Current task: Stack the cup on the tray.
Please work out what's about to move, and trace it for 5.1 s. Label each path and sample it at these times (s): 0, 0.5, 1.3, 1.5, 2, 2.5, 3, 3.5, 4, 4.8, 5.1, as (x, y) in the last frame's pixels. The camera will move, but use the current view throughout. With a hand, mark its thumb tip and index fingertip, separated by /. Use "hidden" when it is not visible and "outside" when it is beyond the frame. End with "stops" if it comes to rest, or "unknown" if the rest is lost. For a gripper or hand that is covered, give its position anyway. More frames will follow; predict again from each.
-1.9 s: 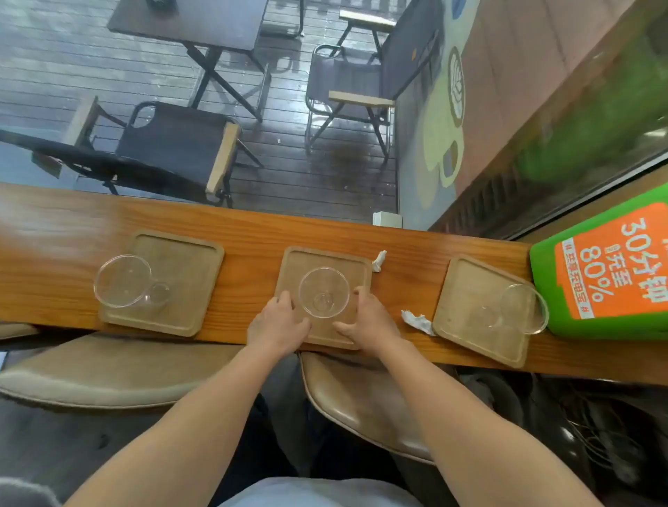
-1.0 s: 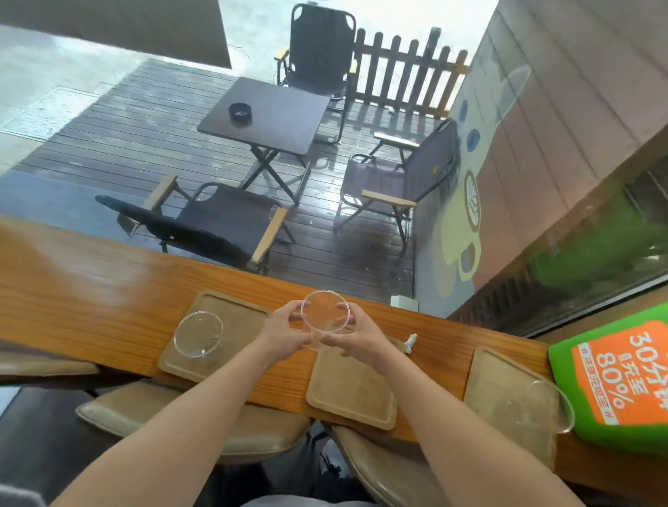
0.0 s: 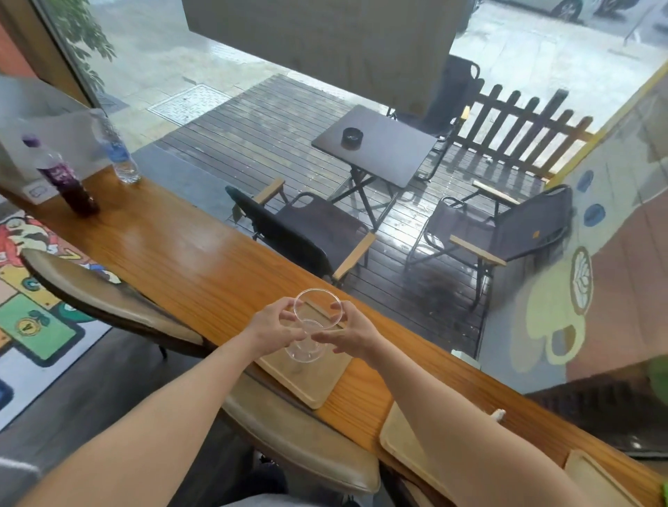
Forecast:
clear plastic cup: (316, 317) (308, 328) (302, 342) (301, 345) stops
left hand: (308, 334)/(304, 304) (302, 345)/(298, 319) (293, 357)/(297, 319) (294, 360)/(296, 322) (272, 354)/(289, 323) (352, 326)/(350, 319) (500, 441)/(498, 430) outside outside outside outside
right hand: (307, 335)/(325, 306) (298, 347)/(319, 321) (295, 365)/(315, 333) (294, 369)/(313, 335) (312, 378)/(332, 336) (383, 352)/(389, 354) (544, 500)/(551, 506) outside outside outside outside

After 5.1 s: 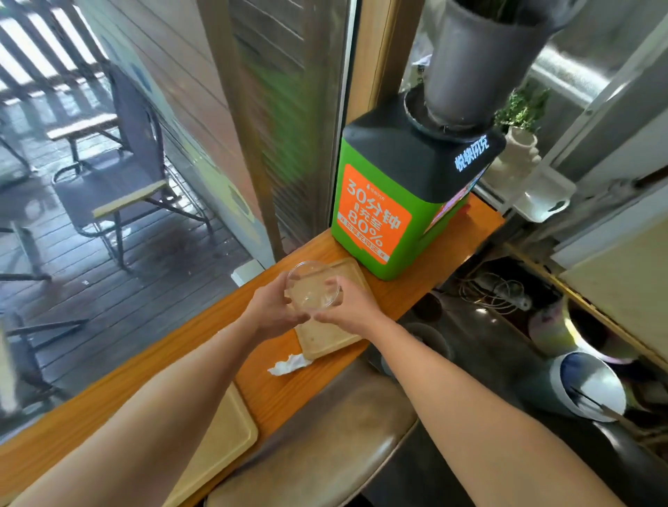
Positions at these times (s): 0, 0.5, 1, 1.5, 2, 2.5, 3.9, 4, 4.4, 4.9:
clear plastic cup: (312, 291) (110, 321) outside outside outside outside outside outside outside outside
left hand: (317, 316)/(306, 277) (131, 356)/(95, 323) outside outside outside outside outside outside outside outside
right hand: (310, 314)/(325, 279) (131, 358)/(131, 301) outside outside outside outside outside outside outside outside

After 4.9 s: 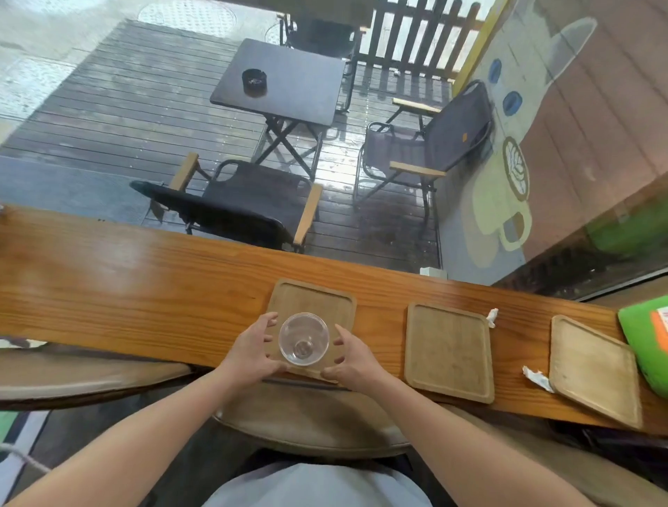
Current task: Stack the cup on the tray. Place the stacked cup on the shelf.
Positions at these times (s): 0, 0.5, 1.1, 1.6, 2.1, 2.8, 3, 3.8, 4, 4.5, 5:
clear plastic cup: (304, 341) (305, 340) (394, 342) outside outside outside outside outside outside outside outside
clear plastic cup: (304, 339) (305, 339) (394, 339) outside outside outside outside outside outside outside outside
clear plastic cup: (304, 343) (304, 342) (392, 343) outside outside outside outside outside outside outside outside
left hand: (296, 369)/(277, 312) (306, 363)/(302, 325) (389, 374)/(396, 326) outside outside outside outside outside outside outside outside
right hand: (319, 374)/(338, 322) (290, 365)/(307, 321) (380, 375)/(398, 333) outside outside outside outside outside outside outside outside

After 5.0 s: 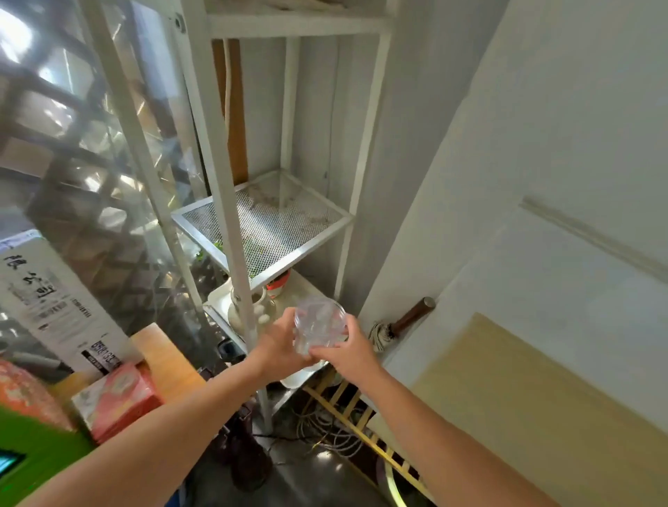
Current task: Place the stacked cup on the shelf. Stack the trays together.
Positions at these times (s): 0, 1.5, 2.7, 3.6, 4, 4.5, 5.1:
clear plastic cup: (319, 327) (305, 325) (305, 331) (305, 331) hidden hidden hidden
clear plastic cup: (320, 324) (305, 323) (305, 330) (305, 330) hidden hidden hidden
clear plastic cup: (317, 330) (305, 327) (304, 333) (304, 333) hidden hidden hidden
left hand: (322, 357)/(309, 316) (315, 336)/(298, 321) (313, 343)/(302, 333) outside unknown
right hand: (305, 351)/(328, 315) (309, 340)/(311, 313) (329, 326)/(329, 310) outside outside outside outside

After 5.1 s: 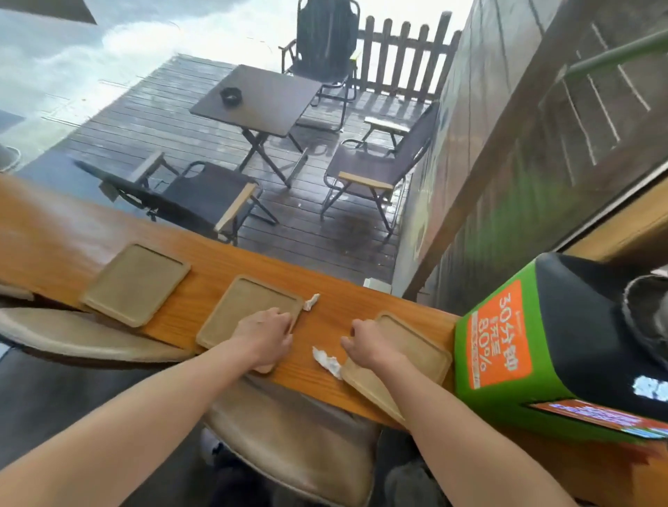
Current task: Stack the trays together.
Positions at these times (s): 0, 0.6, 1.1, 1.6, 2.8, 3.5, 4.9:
square wooden tray: (249, 321) (249, 321) (249, 321) (253, 324) (177, 277) (146, 285) (153, 289)
left hand: (294, 331)/(287, 331) (207, 307)/(203, 309) (217, 313)/(217, 307) (234, 291)/(223, 311) (139, 253)/(139, 260) (110, 260)/(113, 264) (103, 271)/(108, 269)
right hand: (342, 334)/(351, 333) (273, 320)/(279, 328) (271, 332)/(294, 335) (281, 314)/(294, 342) (194, 261)/(213, 280) (139, 280)/(165, 291) (147, 287)/(177, 293)

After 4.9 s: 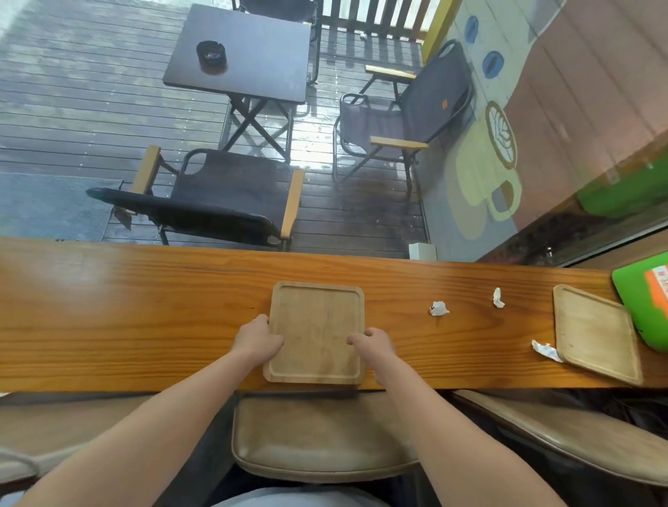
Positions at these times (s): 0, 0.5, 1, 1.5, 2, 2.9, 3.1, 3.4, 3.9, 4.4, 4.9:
square wooden tray: (315, 332) (308, 311) stops
square wooden tray: (596, 333) (596, 333) (596, 333) (596, 333) (594, 329) (579, 324) (539, 316) (440, 297) (345, 311) (318, 324) (315, 331)
left hand: (281, 335)/(275, 330) (355, 311)/(351, 299) (522, 340)/(517, 340) (581, 347)/(576, 349) (575, 328)/(560, 312) (569, 311)/(537, 298) (528, 302)/(498, 289) (425, 287)/(399, 276) (329, 307)/(301, 295) (297, 321)/(272, 315) (290, 326)/(272, 326)
right hand: (350, 337)/(366, 331) (414, 349)/(413, 347) (582, 373)/(577, 384) (634, 369)/(626, 373) (623, 359)/(634, 360) (622, 339)/(617, 352) (582, 330)/(580, 344) (478, 310)/(477, 321) (387, 317)/(393, 323) (367, 333)/(367, 334) (361, 340)/(353, 342)

